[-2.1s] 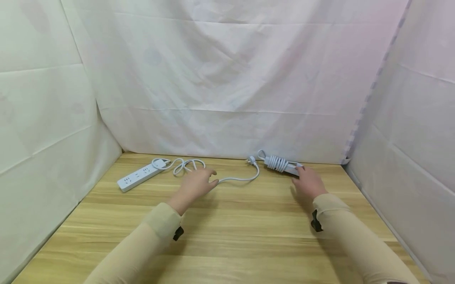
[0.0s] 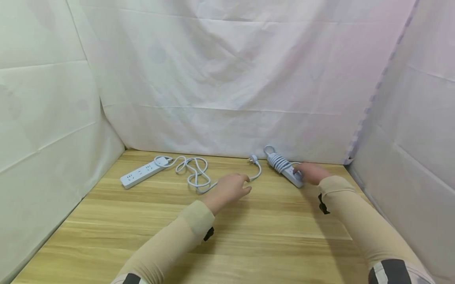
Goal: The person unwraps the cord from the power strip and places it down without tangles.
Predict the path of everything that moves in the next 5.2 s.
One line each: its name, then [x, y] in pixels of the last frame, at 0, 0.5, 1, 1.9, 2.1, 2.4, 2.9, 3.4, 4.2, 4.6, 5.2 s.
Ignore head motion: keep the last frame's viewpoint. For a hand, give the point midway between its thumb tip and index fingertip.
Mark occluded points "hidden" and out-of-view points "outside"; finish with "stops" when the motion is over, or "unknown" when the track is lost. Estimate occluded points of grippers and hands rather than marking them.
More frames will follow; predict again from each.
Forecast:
white power strip with wrapped cord: [285, 169] [284, 173] [283, 177] [274, 175] [267, 175] [261, 176] [253, 174] [250, 172] [246, 177] stops
left hand: [251, 186] [257, 187] [256, 188] [259, 190] [260, 190] [257, 187] [251, 180] [246, 178] [242, 185] stops
right hand: [300, 177] [297, 182] [289, 187] [274, 183] [268, 183] [262, 181] [250, 181] [243, 183] [233, 186] stops

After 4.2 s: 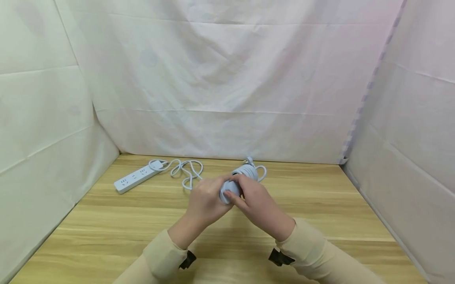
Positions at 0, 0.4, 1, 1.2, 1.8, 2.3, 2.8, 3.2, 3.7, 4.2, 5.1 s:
white power strip with wrapped cord: [238, 179] [236, 180] [237, 177] [237, 176] [233, 175] [232, 174] [232, 175] [231, 175] [225, 176] [214, 172] [213, 171]
left hand: [235, 187] [233, 190] [234, 187] [233, 185] [230, 183] [229, 183] [229, 183] [229, 184] [222, 181] [210, 178] [207, 177]
right hand: [226, 189] [224, 189] [227, 189] [226, 185] [225, 185] [225, 185] [225, 187] [226, 188] [236, 183] [254, 182] [260, 185]

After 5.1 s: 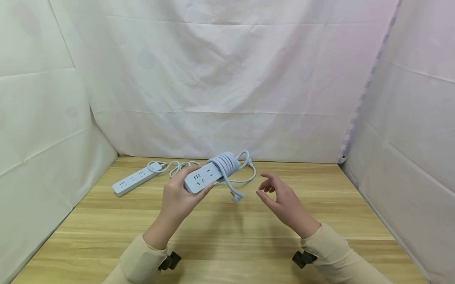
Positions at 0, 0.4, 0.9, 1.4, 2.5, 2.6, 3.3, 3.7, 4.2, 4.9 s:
white power strip with wrapped cord: [212, 172] [212, 175] [220, 179] [220, 184] [220, 190] [220, 190] [218, 188] [217, 187] [215, 185] [215, 192]
left hand: [206, 178] [206, 181] [210, 186] [212, 189] [217, 198] [219, 199] [219, 194] [217, 192] [215, 190] [214, 200]
right hand: [260, 186] [258, 183] [252, 179] [252, 182] [249, 192] [248, 192] [243, 190] [234, 202] [227, 214] [235, 204]

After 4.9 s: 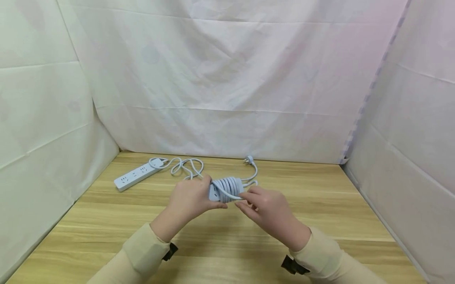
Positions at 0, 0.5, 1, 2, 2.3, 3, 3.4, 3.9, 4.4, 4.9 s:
white power strip with wrapped cord: [218, 191] [220, 203] [220, 207] [210, 189] [207, 187] [206, 190] [208, 198] [211, 206] [214, 204] [213, 197]
left hand: [216, 199] [219, 208] [220, 211] [210, 198] [207, 195] [203, 201] [203, 209] [206, 218] [209, 216] [211, 208]
right hand: [238, 203] [248, 200] [255, 195] [261, 217] [261, 222] [271, 213] [279, 197] [282, 184] [279, 191] [276, 190]

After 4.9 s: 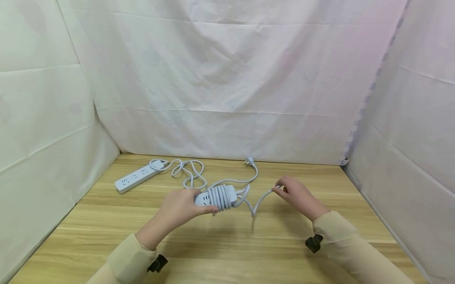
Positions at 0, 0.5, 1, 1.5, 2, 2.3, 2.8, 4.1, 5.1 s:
white power strip with wrapped cord: [212, 199] [212, 193] [211, 190] [211, 188] [214, 190] [215, 191] [213, 191] [208, 199] [206, 203]
left hand: [210, 209] [208, 204] [209, 200] [210, 198] [212, 198] [213, 199] [211, 201] [202, 211] [202, 213]
right hand: [275, 191] [270, 189] [267, 192] [252, 203] [229, 209] [224, 211] [225, 214] [237, 209] [249, 203]

